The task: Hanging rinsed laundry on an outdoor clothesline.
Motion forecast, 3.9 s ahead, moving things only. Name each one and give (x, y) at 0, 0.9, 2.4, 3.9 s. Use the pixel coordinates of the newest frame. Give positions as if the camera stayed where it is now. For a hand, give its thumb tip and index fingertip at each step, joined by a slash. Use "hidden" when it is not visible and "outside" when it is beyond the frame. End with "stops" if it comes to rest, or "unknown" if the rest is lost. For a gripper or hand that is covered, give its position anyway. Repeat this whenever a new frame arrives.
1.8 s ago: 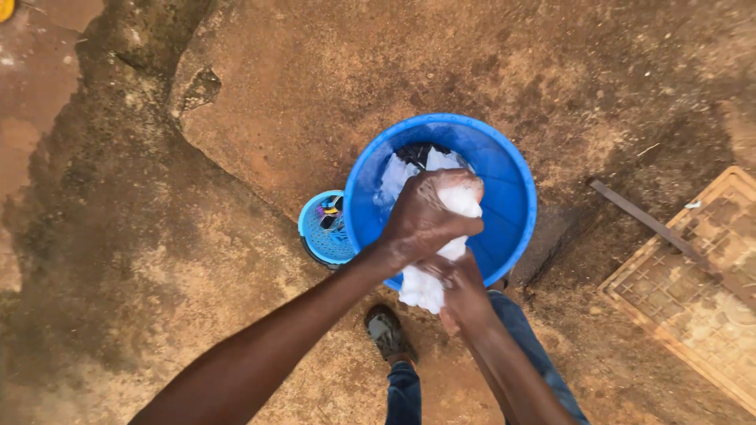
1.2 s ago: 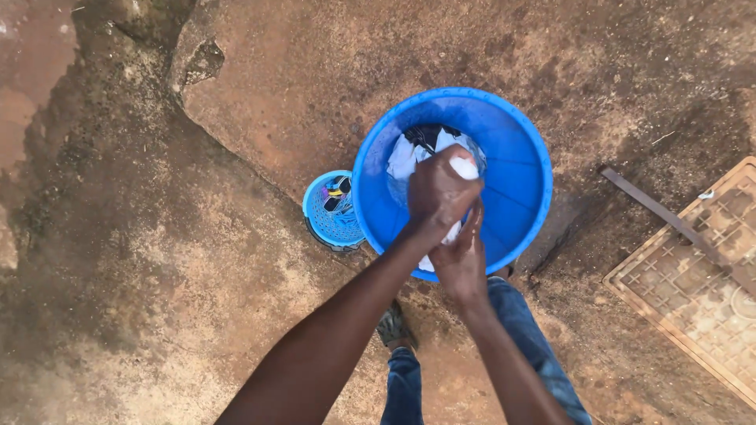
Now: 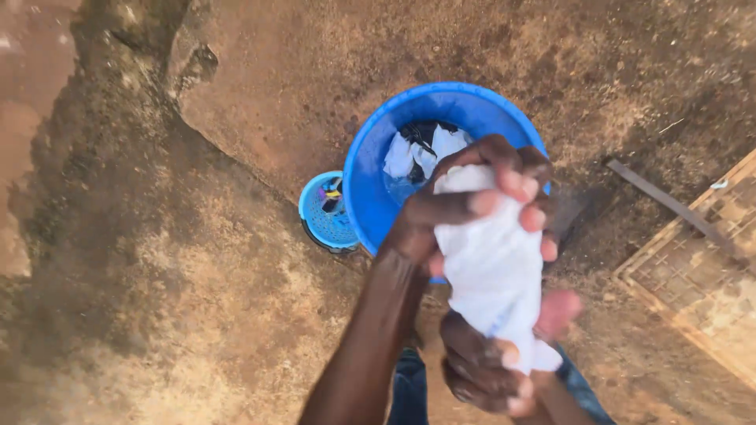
white T-shirt with pink print: (493, 262) (455, 231) (447, 243) outside
left hand: (483, 207)/(490, 200) (473, 185)/(463, 179) (400, 197)/(402, 169) outside
right hand: (575, 294)/(470, 283) (435, 262)/(429, 252) (413, 299)/(480, 270) outside

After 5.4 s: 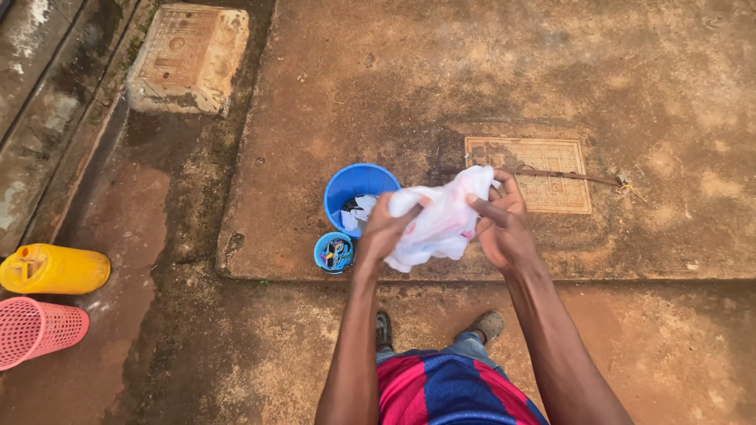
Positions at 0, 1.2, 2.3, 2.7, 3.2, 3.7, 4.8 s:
white T-shirt with pink print: (439, 220) (458, 221) (451, 222) (452, 231) (475, 212) (459, 235) (453, 251)
left hand: (416, 198)/(405, 195) (429, 220)/(448, 221) (387, 189)/(398, 199) (423, 212)/(425, 207) (404, 211)/(401, 187) (384, 209)/(382, 217) (434, 241)/(427, 223)
right hand: (468, 200)/(484, 173) (491, 187)/(499, 183) (557, 188)/(552, 182) (503, 204)/(492, 204) (586, 215)/(549, 167) (544, 211)/(548, 223) (475, 213)/(477, 212)

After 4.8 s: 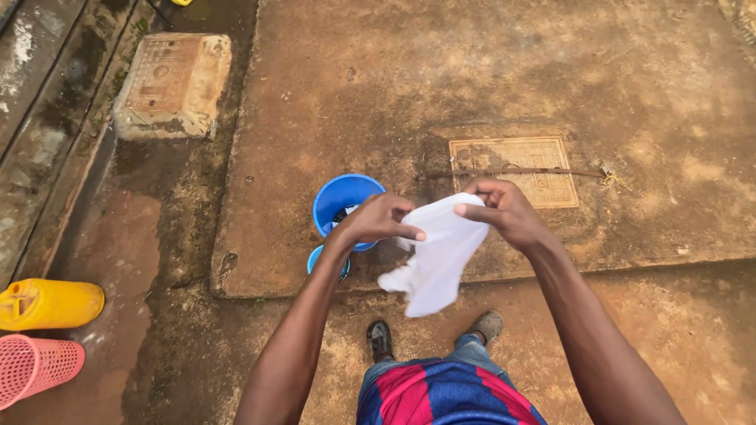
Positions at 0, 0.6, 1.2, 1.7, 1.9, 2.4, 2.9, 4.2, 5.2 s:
white T-shirt with pink print: (439, 251) (451, 253) (469, 230) (470, 212) (468, 210) (459, 198) (464, 132) (441, 259) (444, 261)
left hand: (420, 243)/(412, 226) (480, 236)/(461, 199) (409, 252)/(402, 243) (361, 206)/(356, 200) (352, 191)/(351, 183) (336, 174)/(331, 159) (351, 126)/(364, 122) (365, 228)/(393, 236) (368, 246)/(371, 242)
right hand: (457, 213)/(459, 212) (458, 229)/(459, 210) (534, 180)/(523, 173) (605, 172)/(599, 163) (618, 163)/(604, 165) (624, 164)/(613, 164) (596, 88)/(573, 69) (525, 234)/(491, 228) (526, 253)/(514, 240)

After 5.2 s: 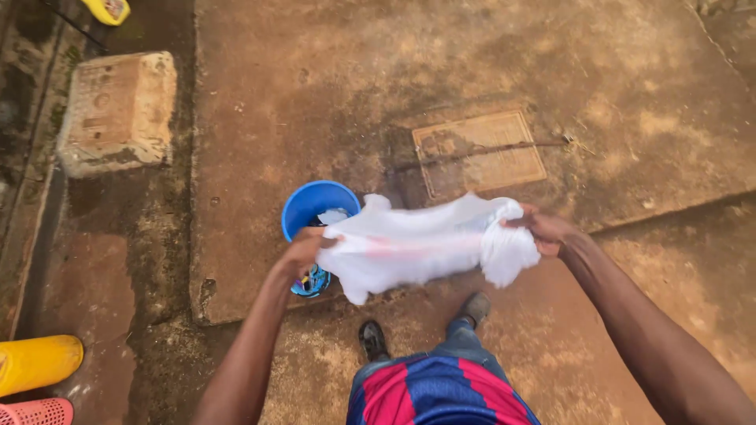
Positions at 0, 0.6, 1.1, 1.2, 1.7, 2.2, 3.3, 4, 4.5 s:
white T-shirt with pink print: (423, 246) (416, 231) (398, 237) (398, 239) (399, 241) (391, 222) (443, 235) (496, 206) (479, 210)
left hand: (345, 242)/(348, 238) (322, 231)/(327, 222) (268, 223)/(275, 225) (270, 216)/(276, 220) (282, 219)/(285, 216) (430, 223)/(416, 210) (410, 223)/(406, 213) (456, 203)/(454, 185) (430, 175)/(446, 198)
right hand: (502, 224)/(489, 213) (530, 175)/(503, 180) (516, 205)/(515, 205) (514, 209)/(517, 213) (523, 195)/(520, 173) (407, 238)/(398, 214) (494, 187)/(480, 178) (559, 138)/(543, 129) (524, 162)/(517, 159)

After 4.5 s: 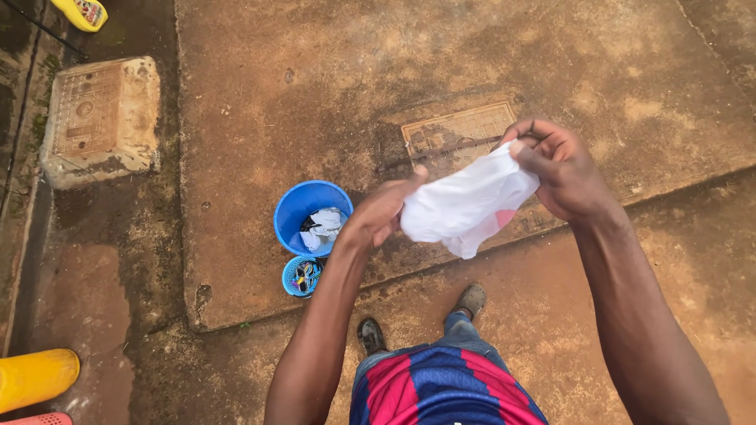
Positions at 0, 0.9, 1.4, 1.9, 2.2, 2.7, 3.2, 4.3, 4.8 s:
white T-shirt with pink print: (470, 201) (480, 209) (468, 205) (488, 204) (485, 214) (492, 183) (496, 151) (455, 218) (485, 222)
left hand: (420, 169)/(438, 191) (438, 200)/(434, 178) (426, 192)/(429, 136) (398, 184)/(415, 172) (447, 148)/(448, 145) (422, 154)/(413, 144) (469, 136)/(422, 90) (455, 189)/(460, 172) (419, 256)/(410, 243)
right hand: (511, 151)/(504, 149) (508, 159)/(505, 160) (507, 169)/(504, 169) (531, 146)/(515, 161) (512, 180)/(493, 192) (564, 139)/(540, 141) (565, 118)/(516, 104) (491, 173)/(503, 184) (554, 120)/(557, 151)

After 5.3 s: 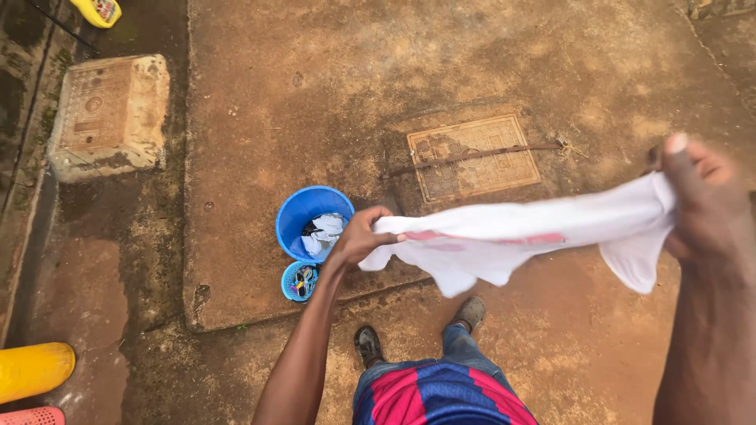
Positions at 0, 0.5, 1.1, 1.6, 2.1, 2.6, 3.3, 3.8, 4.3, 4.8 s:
white T-shirt with pink print: (514, 234) (419, 236) (463, 225) (477, 227) (457, 225) (476, 235) (456, 245) (475, 245) (469, 240) (468, 213)
left hand: (403, 237)/(396, 226) (473, 204)/(471, 185) (403, 201)/(404, 184) (424, 220)/(434, 188) (419, 182)/(420, 170) (426, 214)/(422, 220) (411, 216)/(408, 210) (425, 235)/(430, 248) (400, 208)/(400, 200) (414, 153)/(408, 151)
right hand: (675, 146)/(658, 182) (465, 215)/(455, 205) (486, 204)/(485, 202) (502, 201)/(491, 206) (485, 218)/(480, 211) (484, 219)/(481, 205) (491, 223)/(490, 221) (493, 223)/(492, 216) (501, 221)/(504, 217) (517, 191)/(511, 196)

